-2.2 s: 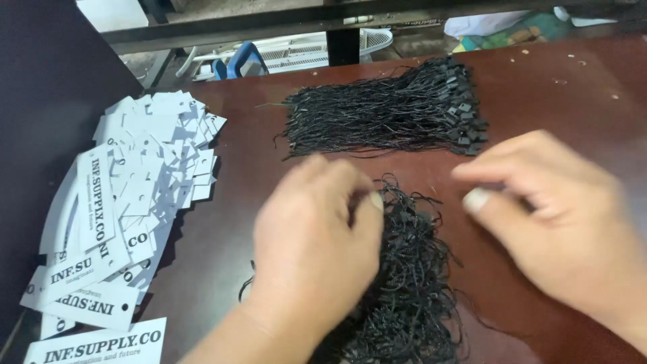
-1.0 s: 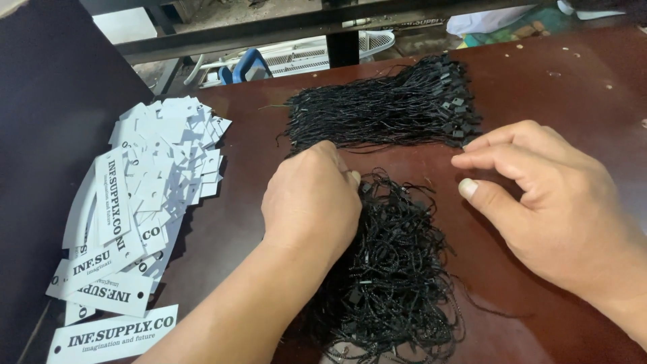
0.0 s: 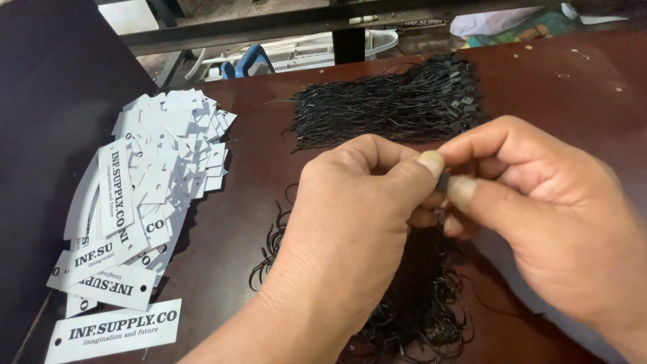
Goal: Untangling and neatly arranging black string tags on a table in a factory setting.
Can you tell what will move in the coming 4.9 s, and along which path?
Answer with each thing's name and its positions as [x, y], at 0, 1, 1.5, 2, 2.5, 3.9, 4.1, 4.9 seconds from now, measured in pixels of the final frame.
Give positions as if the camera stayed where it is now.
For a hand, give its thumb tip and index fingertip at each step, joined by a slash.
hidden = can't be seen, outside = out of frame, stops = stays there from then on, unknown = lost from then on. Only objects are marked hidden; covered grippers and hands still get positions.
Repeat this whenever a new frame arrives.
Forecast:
black string tag: [442, 186] [450, 172] [414, 159] [404, 142] [444, 106] [393, 92] [393, 97] hidden
left hand: [434, 156]/[430, 184] [442, 153]/[410, 193] [322, 172]/[323, 187] [296, 145]/[300, 151] [431, 121]/[432, 122] [296, 105]/[304, 103] [296, 110]/[302, 108] [375, 193]/[373, 194]
right hand: [448, 186]/[434, 162] [445, 183]/[443, 171] [511, 140]/[501, 124] [512, 122]/[518, 114] [443, 77]/[455, 70] [484, 77]/[487, 78] [479, 85]/[481, 82] [448, 220]/[427, 198]

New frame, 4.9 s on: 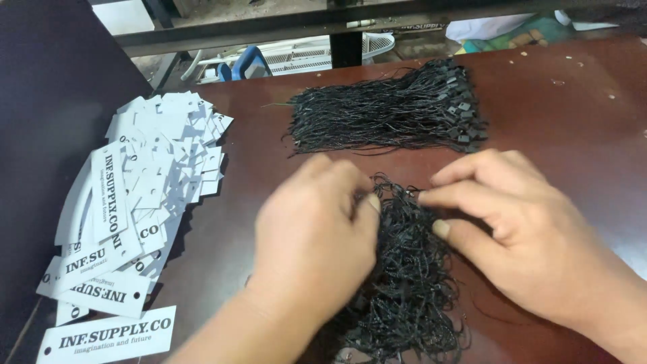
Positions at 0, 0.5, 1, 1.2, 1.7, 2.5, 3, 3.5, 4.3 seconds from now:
black string tag: hidden [433, 217] [457, 199] [458, 207] [455, 190] [456, 205] [455, 214] [419, 188] [444, 218]
left hand: [369, 197]/[367, 198] [363, 204]/[364, 210] [362, 205]/[363, 209] [362, 205]/[364, 212] [370, 194]/[371, 197] [454, 219]/[446, 214] [450, 219]/[437, 223] [411, 179]/[408, 206] [441, 214]/[428, 237]
right hand: [442, 224]/[421, 202] [440, 220]/[445, 227] [473, 193]/[454, 185] [469, 202]/[461, 184] [480, 185]/[463, 183] [459, 206]/[466, 197] [456, 212]/[453, 198] [464, 203]/[454, 165] [438, 222]/[442, 207]

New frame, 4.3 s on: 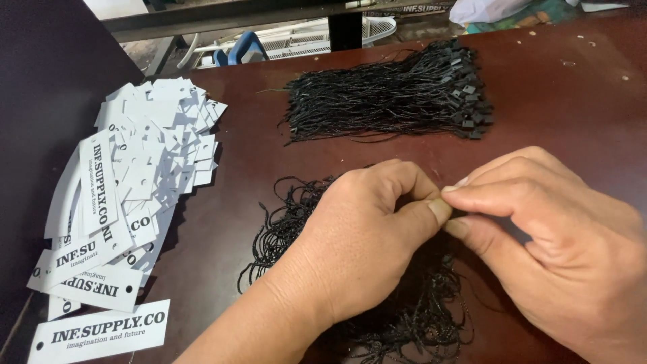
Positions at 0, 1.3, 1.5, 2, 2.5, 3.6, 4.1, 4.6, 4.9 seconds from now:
black string tag: [448, 208] [448, 129] [418, 120] [390, 78] [384, 85] hidden hidden hidden hidden
left hand: [445, 204]/[431, 228] [345, 150]/[345, 158] [309, 127]/[313, 140] [291, 99]/[294, 107] [294, 99]/[295, 107] [388, 205]/[377, 205] stops
right hand: [442, 213]/[446, 197] [564, 103]/[558, 92] [530, 98]/[533, 84] [489, 57]/[487, 60] [468, 66]/[470, 61] [415, 209]/[390, 188] [433, 189]/[440, 193] [435, 188]/[456, 200] [440, 202]/[437, 194]

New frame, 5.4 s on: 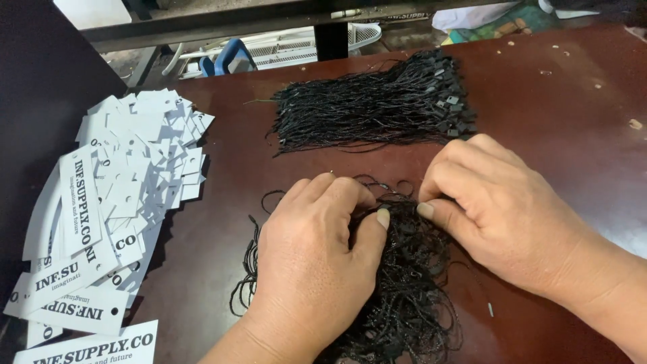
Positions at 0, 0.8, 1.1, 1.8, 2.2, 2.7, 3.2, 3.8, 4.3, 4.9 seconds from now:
black string tag: [414, 205] [421, 192] [421, 192] [410, 164] [425, 156] [387, 148] [375, 91] [371, 101] hidden hidden
left hand: [378, 209]/[367, 217] [377, 213]/[366, 218] [389, 199]/[381, 201] [343, 178]/[351, 199] [350, 175]/[328, 209] [279, 154]/[269, 185] [275, 111]/[277, 120] [279, 118]/[281, 128] [278, 143]/[283, 145] [347, 213]/[340, 221]
right hand: [418, 203]/[436, 211] [456, 184]/[455, 177] [454, 175]/[449, 164] [475, 155]/[472, 151] [511, 134]/[511, 131] [494, 132]/[496, 138] [475, 71]/[474, 75] [462, 87]/[457, 85] [489, 105]/[488, 87] [397, 217]/[391, 206]

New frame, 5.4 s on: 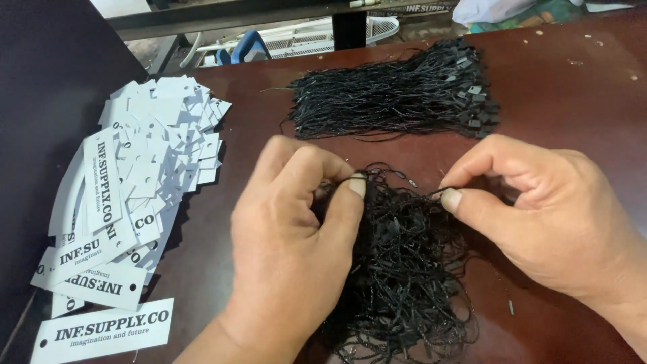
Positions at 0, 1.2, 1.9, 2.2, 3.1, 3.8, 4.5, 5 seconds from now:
black string tag: [425, 196] [438, 182] [432, 183] [444, 173] [479, 190] [458, 147] [394, 149] [398, 87]
left hand: [351, 182]/[349, 189] [420, 188]/[432, 177] [401, 197]/[414, 187] [332, 218]/[353, 211] [454, 197]/[473, 222] [404, 159]/[399, 193] [291, 149]/[294, 166] [300, 96]/[287, 116]
right hand: [450, 197]/[449, 196] [443, 195]/[438, 152] [449, 200]/[447, 185] [464, 164]/[469, 148] [454, 199]/[439, 191] [513, 130]/[538, 113] [492, 144]/[500, 134] [500, 71]/[506, 69]

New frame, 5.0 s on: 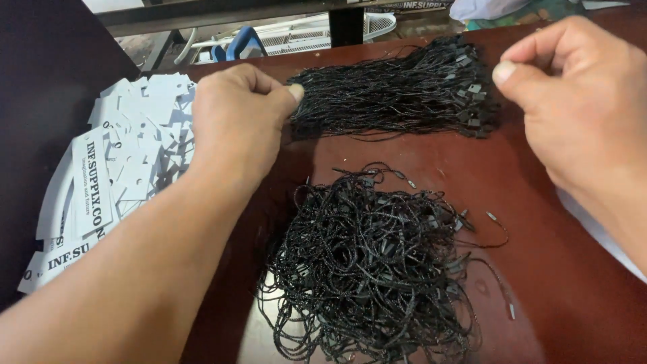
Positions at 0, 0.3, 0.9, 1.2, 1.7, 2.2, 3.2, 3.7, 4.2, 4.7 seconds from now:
black string tag: hidden hidden hidden hidden hidden hidden [442, 178] [444, 189] [443, 201] [444, 196]
left hand: [297, 91]/[284, 112] [288, 85]/[291, 97] [283, 97]/[292, 106] [272, 115]/[280, 105] [338, 182]/[342, 187] [392, 220]/[376, 200] [426, 175]/[426, 191] [428, 179]/[432, 188] [434, 200]/[453, 152] [422, 187]/[444, 172]
right hand: [503, 66]/[509, 64] [497, 54]/[493, 51] [501, 57]/[493, 49] [530, 97]/[529, 71] [501, 174]/[487, 155] [488, 201]/[466, 175] [519, 156]/[512, 132] [475, 194]/[464, 176] [453, 209]/[447, 200] [458, 200]/[453, 202]

